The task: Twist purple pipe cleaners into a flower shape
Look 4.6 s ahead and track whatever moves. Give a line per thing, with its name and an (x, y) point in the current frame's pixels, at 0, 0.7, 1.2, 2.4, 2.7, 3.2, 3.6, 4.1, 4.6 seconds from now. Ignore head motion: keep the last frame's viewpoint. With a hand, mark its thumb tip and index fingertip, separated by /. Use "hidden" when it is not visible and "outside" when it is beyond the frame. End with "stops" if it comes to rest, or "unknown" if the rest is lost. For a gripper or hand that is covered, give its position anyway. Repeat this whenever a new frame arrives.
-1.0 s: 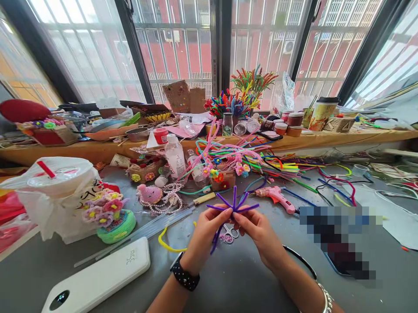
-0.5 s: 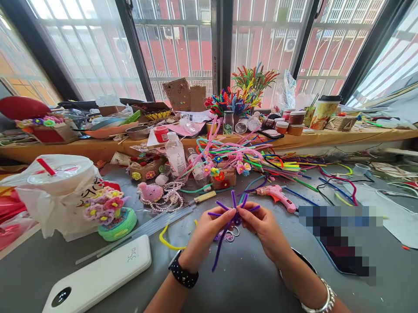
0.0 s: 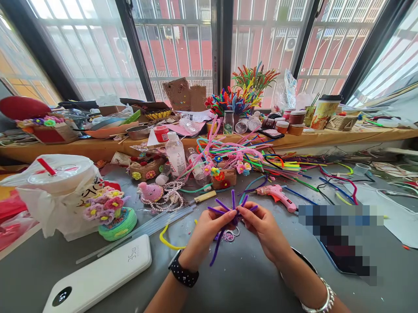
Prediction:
left hand: (236, 212)/(238, 217) (241, 217)/(237, 222) (239, 212)/(239, 218) (232, 210)/(233, 209) (233, 209)/(235, 213) (230, 209)/(232, 213) (234, 211)/(232, 212) (233, 210)/(230, 213) (235, 215)/(233, 216)
right hand: (241, 209)/(241, 213) (244, 208)/(244, 207) (245, 206)/(245, 205) (243, 211)/(243, 210) (245, 216)/(238, 211) (243, 217)/(235, 213) (242, 218)/(234, 214) (244, 218)/(236, 213) (242, 218)/(240, 221)

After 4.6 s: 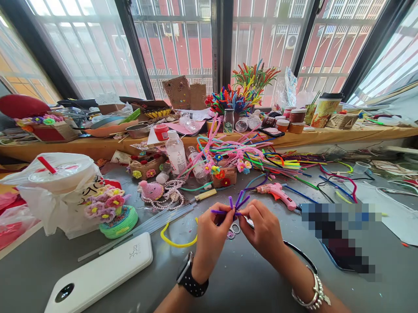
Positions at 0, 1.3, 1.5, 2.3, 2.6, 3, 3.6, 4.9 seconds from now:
left hand: (235, 212)/(234, 214) (234, 215)/(236, 216) (235, 219)/(241, 215) (233, 211)/(230, 213) (233, 210)/(232, 210) (234, 209)/(229, 223) (233, 209)/(229, 220) (229, 204)/(229, 206)
right hand: (242, 216)/(240, 219) (240, 217)/(240, 222) (240, 214)/(244, 223) (237, 212)/(240, 221) (238, 211)/(240, 223) (237, 212)/(239, 223) (237, 215)/(238, 226) (238, 211)/(238, 210)

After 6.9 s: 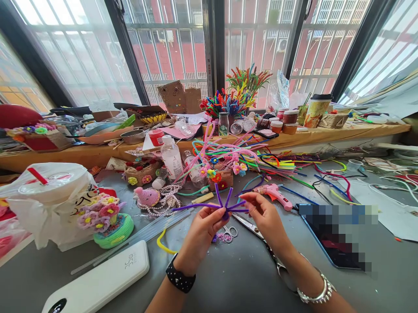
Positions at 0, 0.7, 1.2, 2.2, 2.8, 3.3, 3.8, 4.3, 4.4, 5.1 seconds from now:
purple pipe cleaner flower: (226, 210) (226, 212) (230, 211) (227, 210) (234, 217) (230, 212) stops
left hand: (225, 210)/(222, 210) (224, 209)/(222, 210) (227, 212)/(226, 213) (225, 212)/(223, 208) (235, 218)/(229, 213) (231, 212)/(224, 208) (231, 213)/(224, 208) (229, 213)/(222, 210) stops
right hand: (245, 202)/(241, 200) (239, 218)/(236, 216) (239, 212)/(235, 212) (237, 209)/(236, 212) (242, 206)/(238, 204) (238, 208)/(237, 213) (239, 209)/(240, 214) (237, 210)/(234, 211) (236, 210)/(233, 210) (240, 215)/(230, 210)

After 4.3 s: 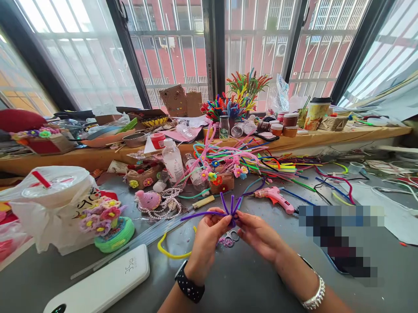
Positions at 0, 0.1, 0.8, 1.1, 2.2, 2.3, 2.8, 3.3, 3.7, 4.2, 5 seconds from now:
left hand: (230, 217)/(223, 213) (229, 216)/(221, 213) (228, 216)/(220, 211) (231, 217)/(220, 214) (227, 213)/(217, 210) (229, 214)/(218, 211) (229, 214)/(219, 212) (230, 215)/(218, 211) (231, 218)/(219, 211) (236, 218)/(234, 214) (236, 224)/(235, 227)
right hand: (238, 213)/(235, 214) (238, 214)/(235, 214) (242, 219)/(232, 214) (243, 223)/(235, 218) (239, 213)/(238, 216) (238, 214)/(237, 217) (236, 216)/(234, 223) (236, 215)/(229, 224) (239, 212)/(237, 216) (238, 213)/(240, 217) (237, 222)/(235, 219)

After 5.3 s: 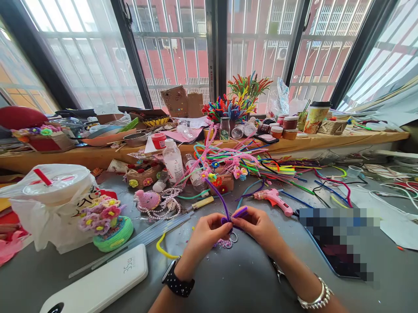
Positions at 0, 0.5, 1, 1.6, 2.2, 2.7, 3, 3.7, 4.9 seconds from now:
left hand: (235, 225)/(233, 225) (236, 227)/(234, 230) (230, 218)/(226, 216) (231, 217)/(227, 219) (228, 214)/(225, 212) (226, 215)/(226, 214) (227, 215)/(226, 215) (230, 218)/(225, 219) (230, 218)/(219, 201)
right hand: (234, 220)/(232, 221) (235, 221)/(237, 225) (241, 211)/(236, 206) (239, 217)/(240, 214) (238, 216)/(239, 214) (240, 221)/(233, 218) (239, 223)/(231, 218) (236, 216)/(237, 224) (238, 224)/(235, 228)

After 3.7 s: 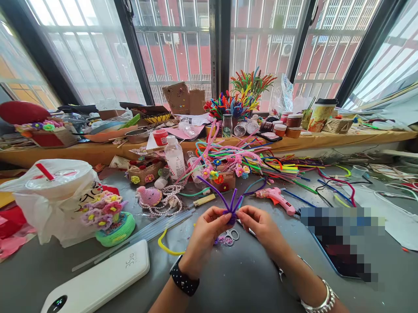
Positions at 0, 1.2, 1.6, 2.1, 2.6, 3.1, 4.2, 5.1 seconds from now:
left hand: (232, 216)/(227, 217) (232, 216)/(221, 199) (233, 224)/(234, 212) (232, 215)/(221, 203) (232, 214)/(220, 204) (231, 213)/(218, 207) (236, 218)/(221, 212) (241, 224)/(237, 228)
right hand: (239, 214)/(239, 222) (240, 222)/(237, 226) (239, 223)/(240, 228) (244, 212)/(246, 219) (239, 214)/(238, 222) (239, 215)/(240, 220) (242, 210)/(241, 209) (242, 211)/(242, 219)

